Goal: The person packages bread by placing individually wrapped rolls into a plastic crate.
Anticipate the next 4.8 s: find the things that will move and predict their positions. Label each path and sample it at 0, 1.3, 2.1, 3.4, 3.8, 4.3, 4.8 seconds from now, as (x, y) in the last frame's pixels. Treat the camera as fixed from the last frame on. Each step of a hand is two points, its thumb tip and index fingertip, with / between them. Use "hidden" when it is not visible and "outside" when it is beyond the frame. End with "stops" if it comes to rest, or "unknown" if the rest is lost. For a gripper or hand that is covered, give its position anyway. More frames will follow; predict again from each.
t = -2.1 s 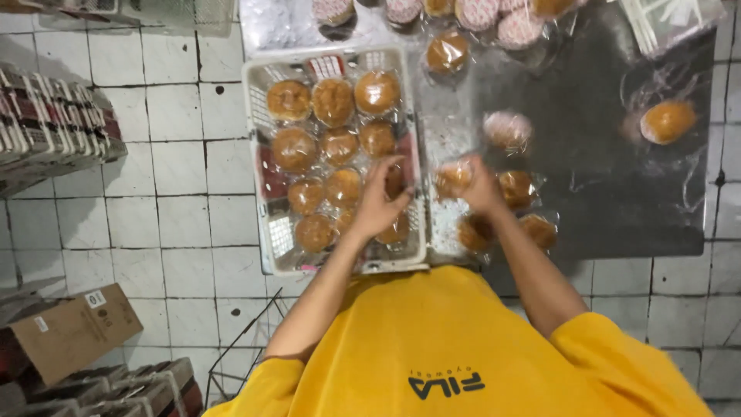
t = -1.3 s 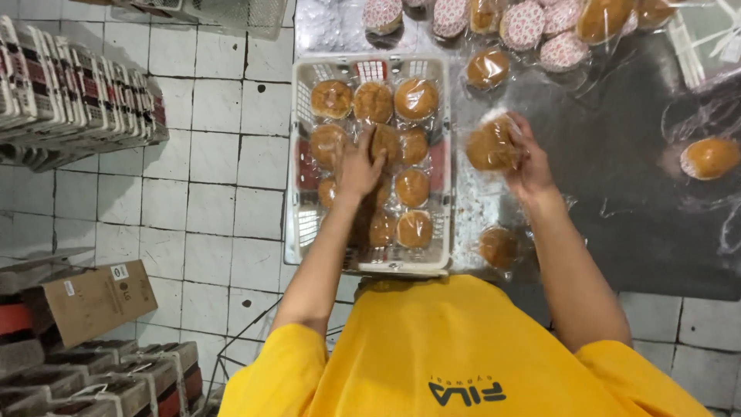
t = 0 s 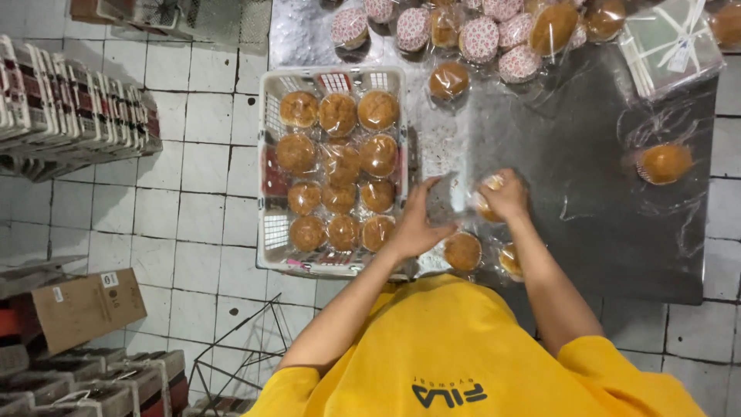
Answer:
wrapped bread roll: (492, 199) (290, 197) (297, 195) stops
wrapped bread roll: (462, 250) (332, 196) stops
wrapped bread roll: (512, 261) (512, 261) (498, 232) (375, 202) stops
wrapped bread roll: (448, 81) (448, 81) (448, 81) (448, 81) (448, 81) (434, 90) (466, 170)
wrapped bread roll: hidden hidden hidden (516, 141) (495, 205) (386, 232) (310, 234)
left hand: (457, 223)/(437, 177) (317, 214)/(309, 180) (361, 234)/(364, 183) (436, 186)/(434, 160) (502, 195)/(490, 194) (391, 225)/(363, 215) (316, 237)/(288, 239)
right hand: (474, 189)/(491, 178) (313, 215)/(338, 179) (480, 242)/(502, 217) (499, 158)/(511, 132) (520, 190)/(526, 172) (432, 122)/(422, 83) (452, 187)/(469, 161)

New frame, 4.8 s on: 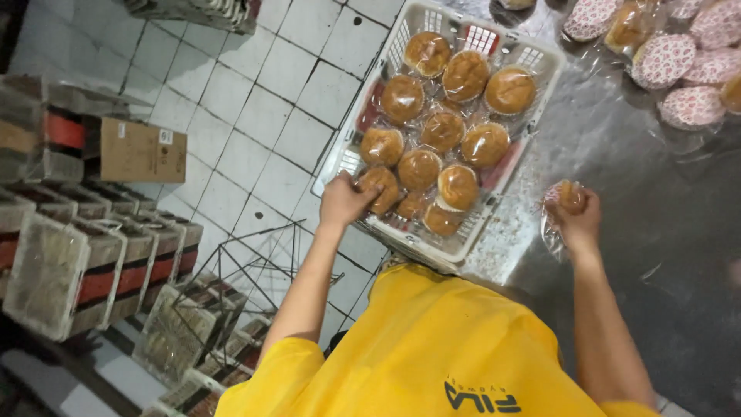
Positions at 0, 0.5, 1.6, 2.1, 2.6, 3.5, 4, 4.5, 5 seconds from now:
wrapped bread roll: (566, 198) (399, 187) (519, 243) (637, 330) (661, 304) (638, 306) (648, 326) (671, 368) (627, 317)
wrapped bread roll: (377, 188) (374, 175) (362, 180) stops
left hand: (383, 194)/(354, 183) (383, 198)/(372, 165) (510, 249)/(512, 209) (604, 311)/(610, 210) (625, 310)/(628, 249) (584, 239)/(634, 221) (616, 319)/(645, 243) (630, 352)/(664, 258) (599, 298)/(612, 238)
right hand: (538, 208)/(570, 189) (404, 189)/(416, 163) (596, 245)/(541, 220) (597, 323)/(595, 254) (675, 288)/(698, 261) (606, 295)/(636, 266) (734, 264)/(730, 264) (669, 266)/(673, 266) (713, 296)/(716, 284)

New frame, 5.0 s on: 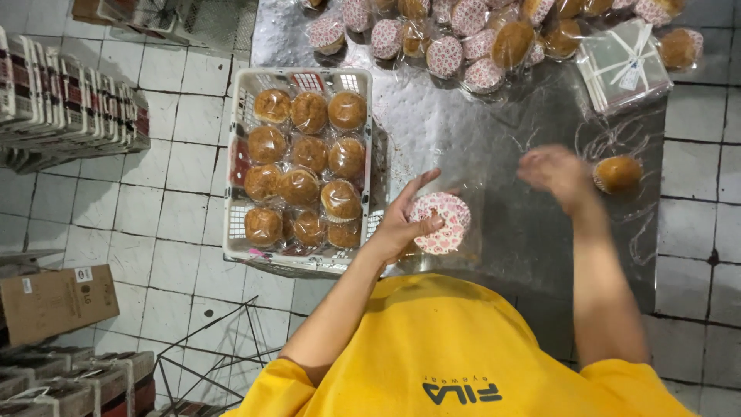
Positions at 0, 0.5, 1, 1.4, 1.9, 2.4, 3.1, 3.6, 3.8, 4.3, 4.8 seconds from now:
wrapped bread roll: (440, 222) (466, 183) (452, 232) (415, 208) (331, 205) (305, 225) stops
wrapped bread roll: (399, 243) (399, 243) (399, 243) (399, 243) (399, 243) (399, 243) (399, 243) (399, 243) (399, 243) (353, 229) (356, 230)
wrapped bread roll: hidden (386, 199) (386, 199) (386, 199) (386, 199) (386, 199) (390, 199) (386, 193) (346, 202) (337, 189) (334, 188)
left hand: (440, 224)/(435, 177) (467, 195)/(429, 155) (413, 174)/(420, 176) (387, 203)/(380, 206) (322, 241)/(320, 220) (293, 245)/(297, 206) (313, 207)/(307, 173) (345, 202)/(343, 181) (337, 209)/(341, 194) (340, 204)/(349, 187) (325, 214)/(331, 180)
right hand: (549, 194)/(547, 184) (458, 188)/(476, 162) (486, 174)/(492, 174) (434, 210)/(445, 215) (318, 226)/(330, 186) (309, 239)/(303, 211) (366, 191)/(365, 171) (383, 198)/(392, 172) (341, 226)/(346, 177) (325, 253)/(328, 207) (331, 247)/(336, 219)

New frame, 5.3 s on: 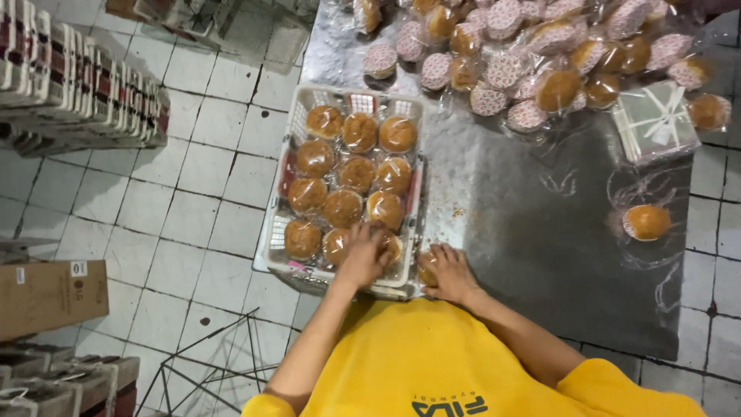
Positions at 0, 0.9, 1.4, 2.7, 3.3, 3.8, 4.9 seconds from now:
wrapped bread roll: (432, 268) (410, 242) (326, 132) (338, 127) stops
wrapped bread roll: hidden hidden hidden (471, 161) (420, 199) (381, 154) (374, 141)
wrapped bread roll: hidden hidden hidden (503, 82) (484, 102) (485, 207) (480, 233)
left hand: (390, 256)/(386, 242) (402, 227)/(397, 233) (299, 202)/(307, 218) (480, 158)/(460, 155) (431, 195)/(404, 176) (386, 149)/(364, 138) (478, 243)/(471, 205)
right hand: (427, 288)/(422, 258) (406, 240)/(418, 220) (319, 124)/(344, 118) (490, 137)/(478, 136) (479, 125)/(478, 97) (487, 195)/(492, 199) (481, 237)/(510, 191)

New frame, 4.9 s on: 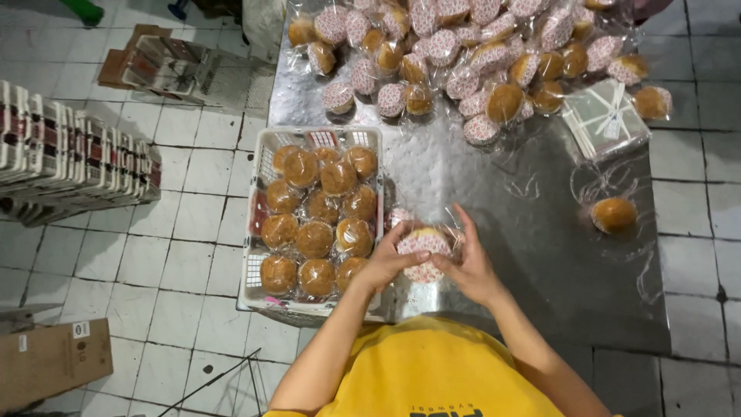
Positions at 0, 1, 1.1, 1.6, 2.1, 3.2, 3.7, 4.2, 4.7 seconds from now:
wrapped bread roll: (424, 251) (495, 291) (489, 292) (467, 285) (428, 238) (442, 218) (305, 219) (293, 219) (292, 214)
wrapped bread roll: (401, 219) (401, 219) (401, 219) (401, 219) (401, 219) (401, 219) (399, 221) (415, 221) (341, 208)
left hand: (431, 261)/(424, 225) (502, 292)/(488, 230) (494, 291)/(482, 230) (470, 286)/(467, 228) (442, 240)/(422, 208) (419, 222)/(410, 221) (320, 225)/(293, 206) (321, 241)/(305, 196) (349, 233)/(333, 194)
right hand: (434, 254)/(458, 206) (510, 221)/(511, 218) (495, 238)/(495, 230) (547, 201)/(544, 200) (489, 253)/(488, 226) (471, 231)/(478, 229) (404, 232)/(410, 203) (412, 228)/(425, 215) (407, 218)/(400, 220)

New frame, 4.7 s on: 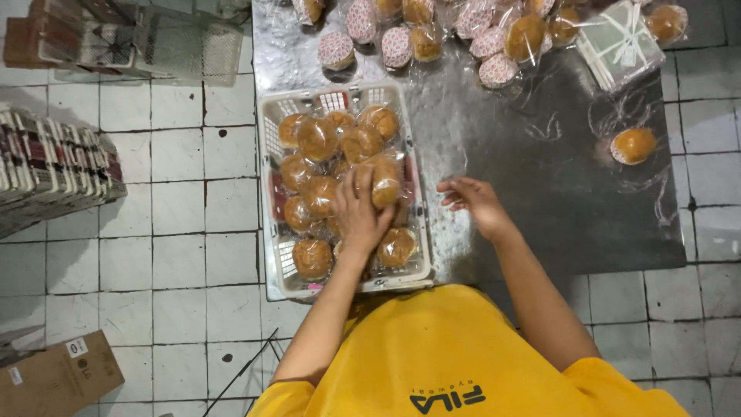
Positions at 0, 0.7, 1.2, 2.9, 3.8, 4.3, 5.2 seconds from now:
wrapped bread roll: (498, 72) (495, 67) (496, 165) (482, 221) (551, 218) (540, 230) (422, 221)
left hand: (394, 207)/(375, 167) (436, 206)/(401, 191) (529, 176)/(478, 161) (486, 213)/(470, 186) (541, 182)/(533, 178) (504, 189)/(498, 191) (434, 230)/(409, 205)
right hand: (452, 182)/(442, 185) (484, 89)/(501, 51) (505, 153)/(503, 152) (544, 172)/(540, 173) (591, 197)/(560, 174) (557, 178)/(563, 184) (431, 180)/(429, 157)

